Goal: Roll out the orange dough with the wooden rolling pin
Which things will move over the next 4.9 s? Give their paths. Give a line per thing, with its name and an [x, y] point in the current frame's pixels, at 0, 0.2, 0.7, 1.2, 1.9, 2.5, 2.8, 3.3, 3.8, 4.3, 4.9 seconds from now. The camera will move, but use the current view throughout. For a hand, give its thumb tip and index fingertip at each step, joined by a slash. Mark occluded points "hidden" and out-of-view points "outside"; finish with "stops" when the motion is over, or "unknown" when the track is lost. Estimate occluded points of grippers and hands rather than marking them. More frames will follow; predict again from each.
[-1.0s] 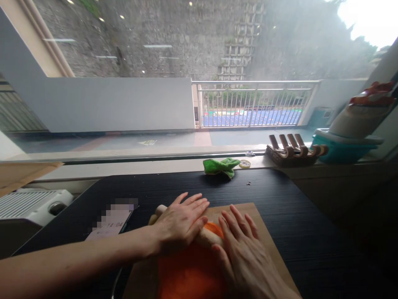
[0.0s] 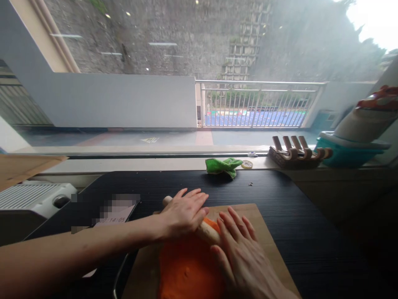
wooden rolling pin: [202, 228] [209, 214] [197, 232] [192, 232] [183, 248] [179, 250] [179, 241] [178, 236] [179, 236] [180, 234] [181, 242]
left hand: [210, 205]/[211, 195] [216, 193]/[213, 183] [201, 215]/[204, 205] [184, 236]/[188, 220] [172, 261]/[179, 234] [164, 260]/[168, 237] [160, 257]/[169, 232] [170, 260]/[171, 230] [170, 257]/[172, 229] [167, 256]/[173, 230] [159, 262]/[167, 238]
right hand: [216, 238]/[216, 219] [227, 213]/[228, 202] [210, 238]/[215, 211] [209, 219]/[215, 202] [206, 228]/[211, 211] [208, 233]/[211, 222] [205, 217]/[210, 207] [207, 206]/[216, 193] [206, 207]/[214, 194] [211, 197]/[211, 196] [213, 198]/[214, 192]

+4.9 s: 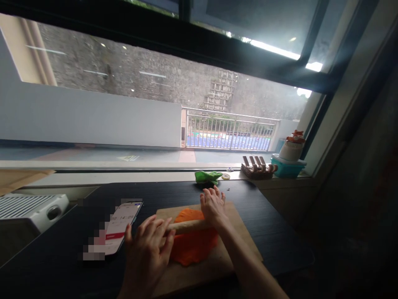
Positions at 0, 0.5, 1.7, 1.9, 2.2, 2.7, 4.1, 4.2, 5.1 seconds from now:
wooden rolling pin: [182, 227] [184, 234] [183, 238] [183, 232] [184, 241] [183, 229] stops
left hand: [171, 234]/[174, 220] [174, 234]/[176, 225] [176, 233]/[177, 234] [176, 232]/[177, 227] [177, 234]/[181, 229] [177, 213]/[174, 201] [181, 211]/[177, 204] [181, 210]/[177, 202] [181, 214]/[179, 208]
right hand: [203, 196]/[203, 194] [203, 210]/[204, 204] [204, 226]/[204, 215] [200, 211]/[201, 203] [200, 231]/[201, 218] [199, 200]/[198, 193] [199, 204]/[197, 204] [200, 204]/[198, 204] [198, 208]/[198, 207]

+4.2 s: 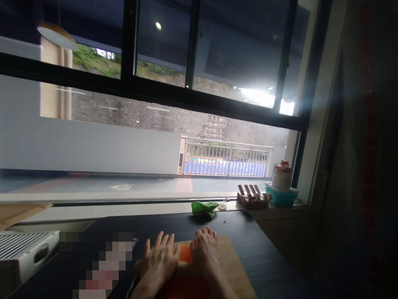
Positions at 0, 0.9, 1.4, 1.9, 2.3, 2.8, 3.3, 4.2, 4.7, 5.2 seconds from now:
wooden rolling pin: [180, 267] [180, 267] [182, 269] [181, 275] [186, 265] [185, 273] [189, 253] [191, 253] [190, 267] [192, 248]
left hand: [178, 244]/[174, 236] [178, 249]/[176, 242] [178, 251]/[175, 242] [175, 258]/[174, 244] [182, 242]/[178, 228] [182, 253]/[180, 235] [188, 232]/[183, 220] [191, 230]/[185, 220] [188, 253]/[185, 235] [191, 225]/[186, 213]
right hand: [197, 237]/[195, 237] [196, 242]/[195, 241] [196, 246]/[196, 242] [195, 252]/[198, 242] [200, 233]/[203, 225] [199, 243]/[203, 231] [200, 223]/[204, 215] [202, 224]/[206, 216] [200, 247]/[204, 232] [201, 222]/[205, 214]

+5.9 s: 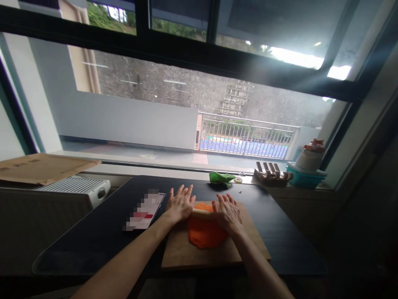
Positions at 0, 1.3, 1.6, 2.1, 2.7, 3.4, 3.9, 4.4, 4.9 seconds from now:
wooden rolling pin: [200, 213] [196, 214] [196, 215] [193, 213] [199, 223] [208, 228] [214, 238] [205, 230] [208, 234]
left hand: [193, 197]/[191, 186] [189, 216]/[190, 208] [187, 218]/[189, 210] [183, 216]/[187, 211] [191, 227]/[193, 220] [199, 230]/[203, 224] [206, 243]/[212, 231] [198, 235]/[202, 223] [199, 237]/[202, 228]
right hand: [215, 203]/[217, 196] [199, 194]/[201, 189] [199, 197]/[202, 190] [194, 191]/[198, 185] [201, 191]/[204, 187] [210, 201]/[213, 194] [221, 211]/[218, 206] [202, 202]/[206, 194] [209, 206]/[210, 200]

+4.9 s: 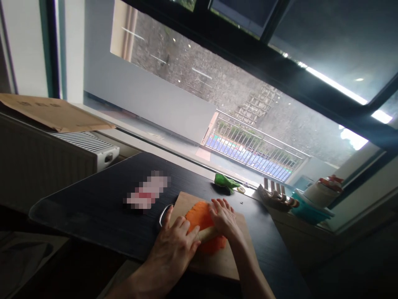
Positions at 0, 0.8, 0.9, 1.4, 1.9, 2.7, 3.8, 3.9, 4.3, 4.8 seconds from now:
wooden rolling pin: [204, 235] [202, 234] [200, 229] [209, 254] [197, 228] [216, 224] [218, 227] [214, 226] [225, 224] [214, 229]
left hand: [198, 237]/[202, 228] [196, 235]/[200, 225] [195, 231]/[198, 223] [203, 260]/[211, 246] [189, 233]/[194, 226] [222, 202]/[222, 198] [225, 205]/[224, 202] [219, 207]/[219, 201] [237, 200]/[233, 194] [218, 206]/[218, 201]
right hand: [211, 207]/[212, 200] [205, 207]/[209, 198] [202, 203]/[206, 194] [222, 230]/[222, 218] [206, 195]/[209, 190] [232, 244]/[230, 235] [230, 247]/[227, 237] [225, 248]/[221, 239] [241, 246]/[238, 241] [226, 252]/[227, 246]

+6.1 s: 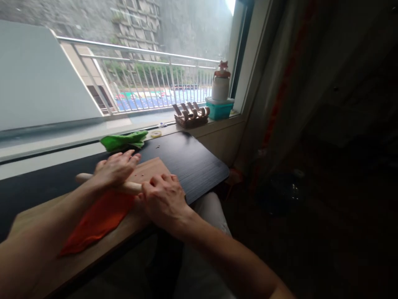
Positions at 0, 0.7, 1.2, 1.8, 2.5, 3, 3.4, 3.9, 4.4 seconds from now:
wooden rolling pin: [124, 186] [136, 186] [115, 210] [114, 210] [107, 202] [91, 225] [102, 216] [95, 233] [98, 232]
left hand: [136, 159]/[137, 157] [149, 152]/[142, 150] [107, 188]/[109, 178] [109, 190]/[111, 179] [95, 187]/[100, 182] [57, 230]/[67, 210] [82, 193]/[85, 183] [68, 220]/[68, 203] [69, 219]/[68, 202]
right hand: [140, 194]/[146, 190] [150, 192]/[149, 191] [129, 221]/[124, 217] [135, 221]/[118, 213] [111, 178]/[115, 170] [95, 208]/[101, 195] [114, 192]/[118, 183] [107, 214]/[110, 201] [105, 210]/[111, 198]

